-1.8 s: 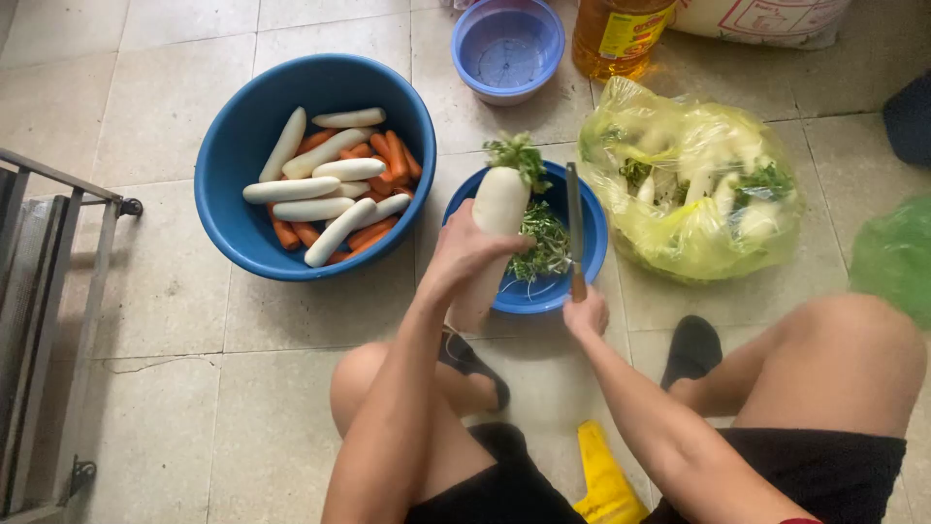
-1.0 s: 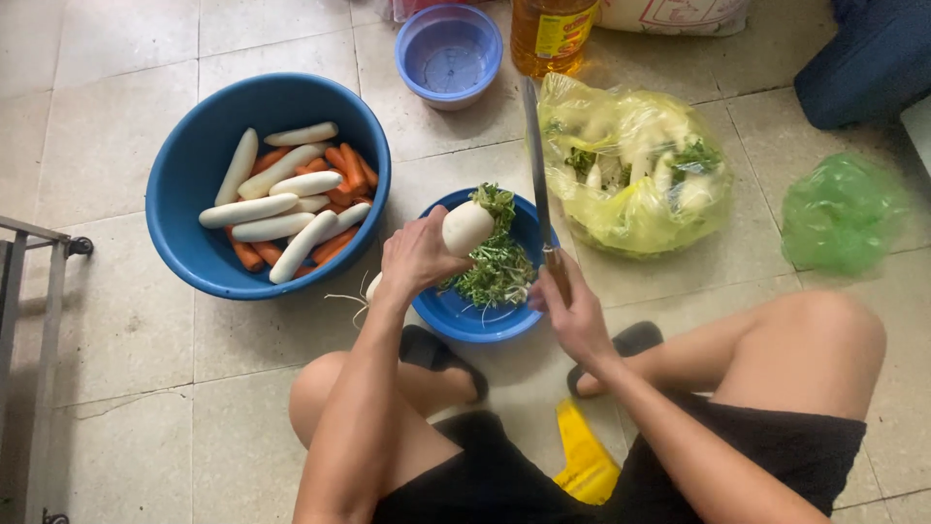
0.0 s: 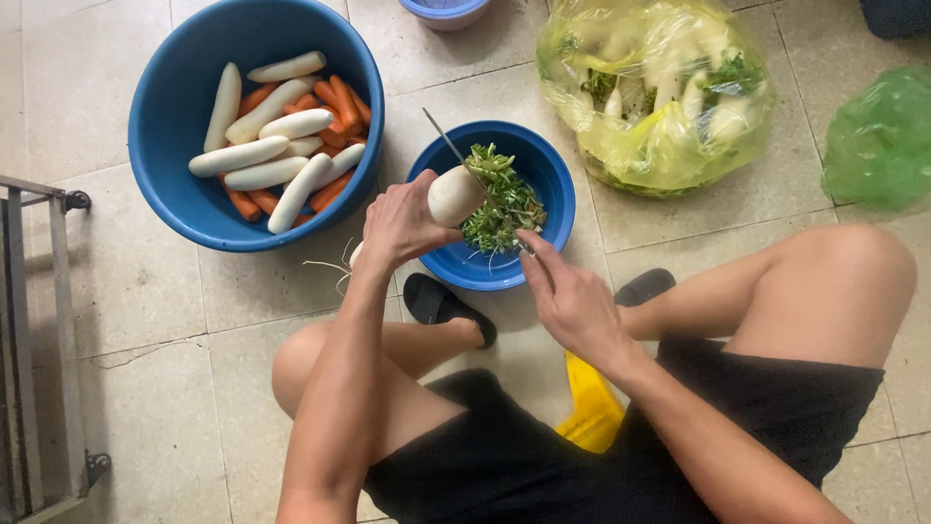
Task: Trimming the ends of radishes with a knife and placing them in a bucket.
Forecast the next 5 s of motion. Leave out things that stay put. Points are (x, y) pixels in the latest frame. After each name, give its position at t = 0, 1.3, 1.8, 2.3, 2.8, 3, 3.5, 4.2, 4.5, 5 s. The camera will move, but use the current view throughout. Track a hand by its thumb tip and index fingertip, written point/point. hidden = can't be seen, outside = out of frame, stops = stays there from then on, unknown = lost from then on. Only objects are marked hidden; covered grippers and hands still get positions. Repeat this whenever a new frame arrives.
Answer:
kitchen knife with wooden handle: (492, 204) (502, 228) (475, 205) (482, 201) (481, 196) (480, 195) (496, 221) (464, 201) (472, 201) (478, 210)
thick white radish with a split: (428, 215) (386, 184) (364, 186) (367, 184) (363, 182) (366, 182) (372, 178) (363, 191) stops
left hand: (456, 237)/(435, 199) (419, 205)/(389, 174) (337, 166)/(349, 168) (340, 169)/(343, 164) (341, 170)/(349, 156) (343, 172)/(347, 157) (335, 172)/(355, 155) (320, 182)/(346, 172) (326, 179)/(349, 167) (324, 174)/(347, 163)
right hand: (525, 263)/(522, 227) (525, 270)/(525, 255) (506, 275)/(507, 246) (509, 274)/(509, 240) (508, 275)/(510, 239) (507, 273)/(507, 238) (513, 277)/(513, 259) (492, 278)/(494, 235) (498, 274)/(500, 232) (504, 288)/(505, 246)

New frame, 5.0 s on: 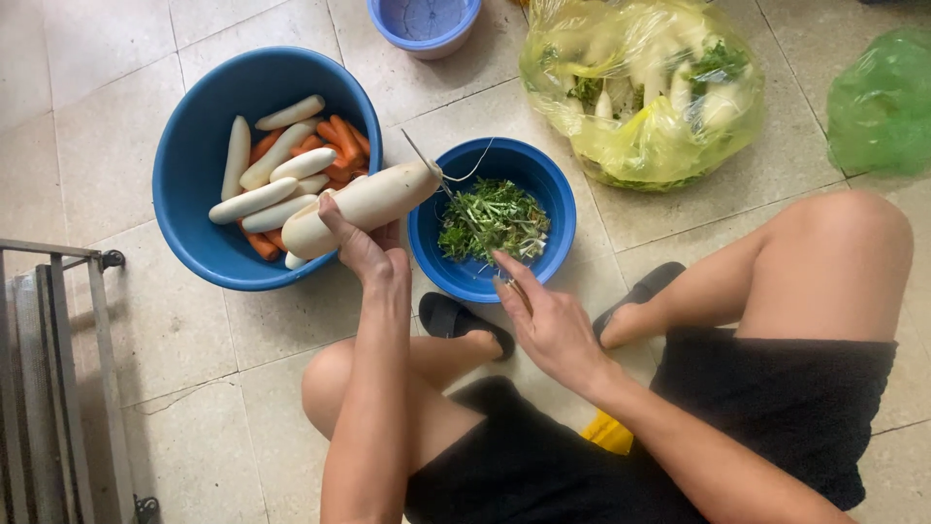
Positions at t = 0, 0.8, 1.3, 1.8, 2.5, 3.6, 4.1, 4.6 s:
kitchen knife with wooden handle: (468, 218) (541, 167) outside outside outside (576, 107) (460, 199) (475, 207)
thick white radish with a split: (362, 208) (283, 208) (305, 212) (334, 168) stops
slender white radish: hidden hidden hidden (555, 133) (575, 86) (446, 195) (396, 215) (401, 217)
left hand: (322, 201)/(345, 188) (242, 176)/(284, 166) (313, 193)/(253, 193) (593, 128)/(578, 119) (581, 65)/(562, 70) (478, 202)/(465, 189) (420, 224)/(408, 208) (420, 225)/(416, 211)
right hand: (501, 290)/(499, 250) (564, 206)/(561, 195) (732, 1)/(710, 23) (777, 19)/(770, 5) outside (607, 150)/(600, 132) (501, 254)/(497, 227) (509, 257)/(507, 235)

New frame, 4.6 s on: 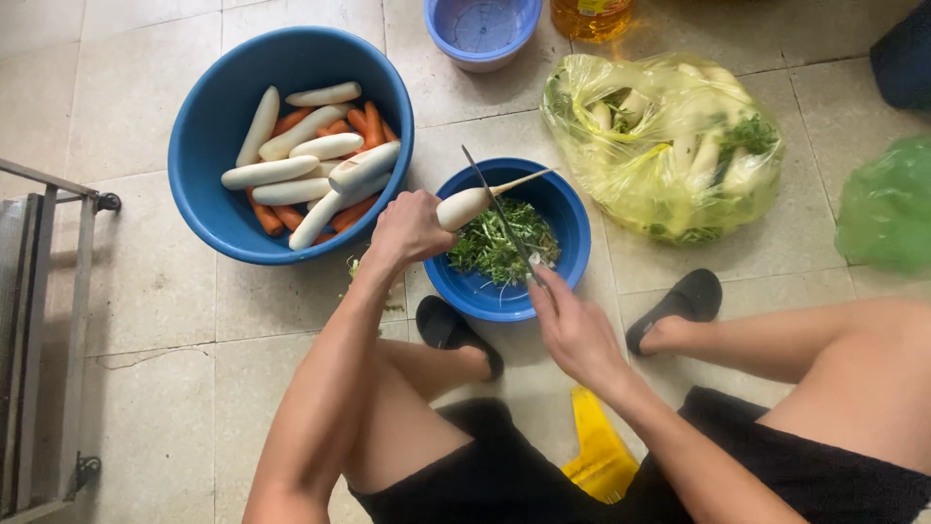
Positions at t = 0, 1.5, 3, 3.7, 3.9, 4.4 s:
kitchen knife with wooden handle: (509, 233) (499, 231) (503, 239) (505, 257) (491, 234) (511, 234)
slender white radish: (429, 226) (415, 249) (424, 256) (414, 252) stops
left hand: (447, 239)/(444, 223) (449, 245)/(443, 233) (473, 258)/(454, 248) (471, 257)/(449, 251) (467, 254)/(447, 247) (460, 251)/(438, 245)
right hand: (535, 290)/(534, 267) (527, 287)/(528, 267) (528, 294)/(528, 268) (533, 315)/(533, 282) (519, 293)/(520, 266) (531, 271)/(529, 260)

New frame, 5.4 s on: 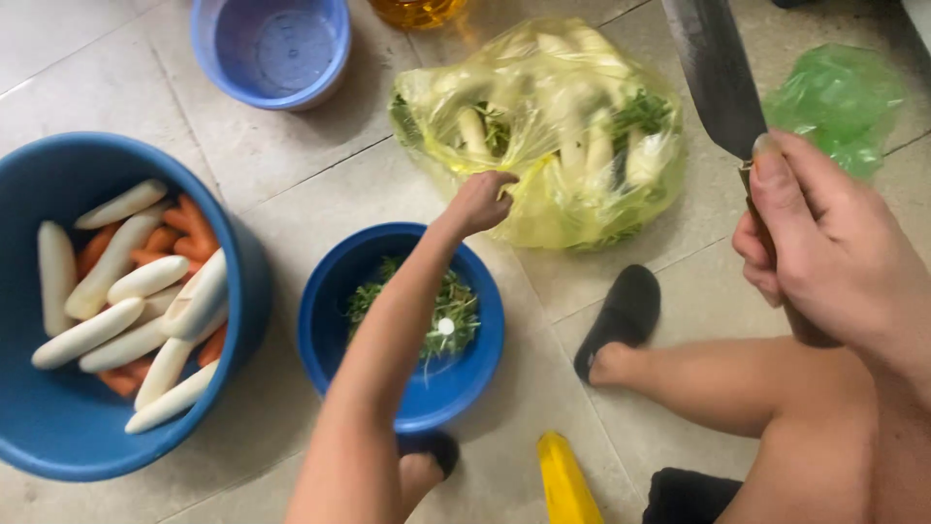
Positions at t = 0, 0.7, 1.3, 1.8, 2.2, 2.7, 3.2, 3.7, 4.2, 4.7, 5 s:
kitchen knife with wooden handle: (733, 109) (811, 87) (743, 86) (525, 206) (332, 325) (346, 409) (342, 422) (357, 419) (381, 392) (335, 435) (334, 433)
white radish with a dark spot: hidden (565, 165) (475, 194) (316, 303) (299, 491) (284, 416) (278, 420) (270, 425) (202, 412) (217, 395) (221, 391)
left hand: (507, 194)/(515, 180) (557, 129)/(549, 134) (453, 189)/(439, 190) (233, 374)/(241, 335) (362, 518)/(340, 421) (333, 419)/(295, 396) (331, 422)/(290, 402) (321, 424)/(281, 404) (208, 387)/(201, 382) (169, 402)/(206, 374) (171, 399)/(215, 374)
right hand: (755, 161)/(726, 181) (843, 162)/(793, 191) (774, 169)/(725, 160) (513, 258)/(496, 248) (343, 436)/(352, 357) (410, 491)/(407, 422) (408, 502)/(398, 442) (413, 491)/(406, 435) (420, 448)/(420, 406) (389, 516)/(389, 456) outside/(391, 457)

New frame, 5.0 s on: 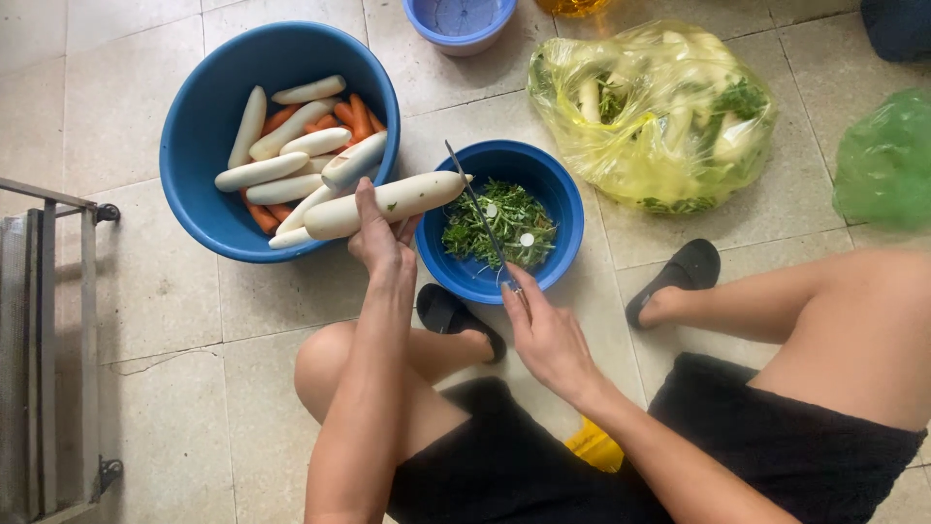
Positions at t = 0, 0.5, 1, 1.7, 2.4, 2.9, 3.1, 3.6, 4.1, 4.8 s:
kitchen knife with wooden handle: (484, 221) (572, 152) (803, 6) (820, 26) (809, 33) (779, 7) (754, 15) (587, 94) (499, 199) (497, 220)
white radish with a dark spot: (386, 204) (301, 187) (305, 170) stops
long white radish: (589, 100) (589, 100) (589, 100) (587, 125) (587, 115) (579, 75) (571, 91) (475, 248) (400, 229) (425, 220)
left hand: (366, 184)/(380, 195) (302, 157)/(304, 167) (462, 111)/(446, 96) (591, 174)/(569, 162) (595, 161)/(571, 169) (546, 92)/(547, 116) (503, 146)/(511, 168) (525, 260)/(508, 227) (441, 240)/(424, 220) (440, 244)/(426, 226)
right hand: (507, 294)/(511, 262) (591, 186)/(595, 177) (806, 23)/(781, 33) (838, 90)/(824, 78) (825, 97)/(814, 82) (788, 58)/(783, 59) (721, 61)/(714, 76) (531, 150)/(540, 153) (533, 265)/(536, 224) (528, 287)/(527, 251)

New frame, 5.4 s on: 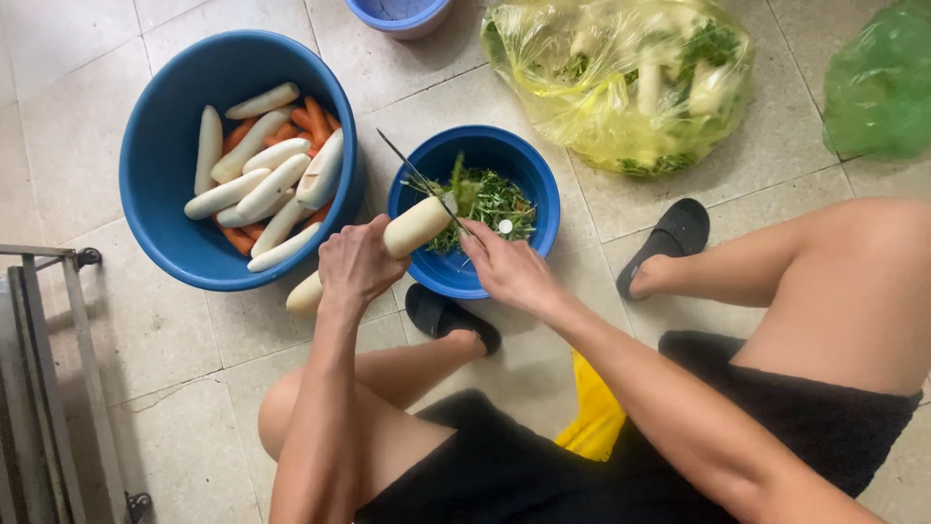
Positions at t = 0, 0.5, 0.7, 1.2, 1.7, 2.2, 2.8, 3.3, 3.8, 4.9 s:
kitchen knife with wooden handle: (441, 201) (462, 223) (450, 214) (456, 216) (490, 166) (561, 13) outside outside outside outside
long white radish: (371, 253) (330, 206) (338, 207) (343, 213) (319, 231) (282, 233) (244, 130) stops
white radish with leafy top: hidden hidden hidden hidden hidden hidden outside outside outside (678, 58)
yellow plastic bag of radishes: (621, 79) (621, 79) (621, 79) (621, 79) (621, 79) (621, 79) (624, 50) (602, 99) (596, 89) (596, 89)
left hand: (403, 252)/(384, 240) (285, 192)/(316, 187) (301, 196)/(327, 193) (306, 202)/(330, 198) (255, 214)/(289, 206) (266, 197)/(268, 198) (596, 115)/(598, 92) (634, 208)/(610, 221) (622, 90)/(601, 75) (547, 104)/(550, 122)
right hand: (472, 248)/(470, 225) (492, 287)/(493, 260) (488, 288)/(490, 255) (488, 283)/(489, 250) (504, 198)/(514, 180) (582, 41)/(579, 65) outside outside outside outside

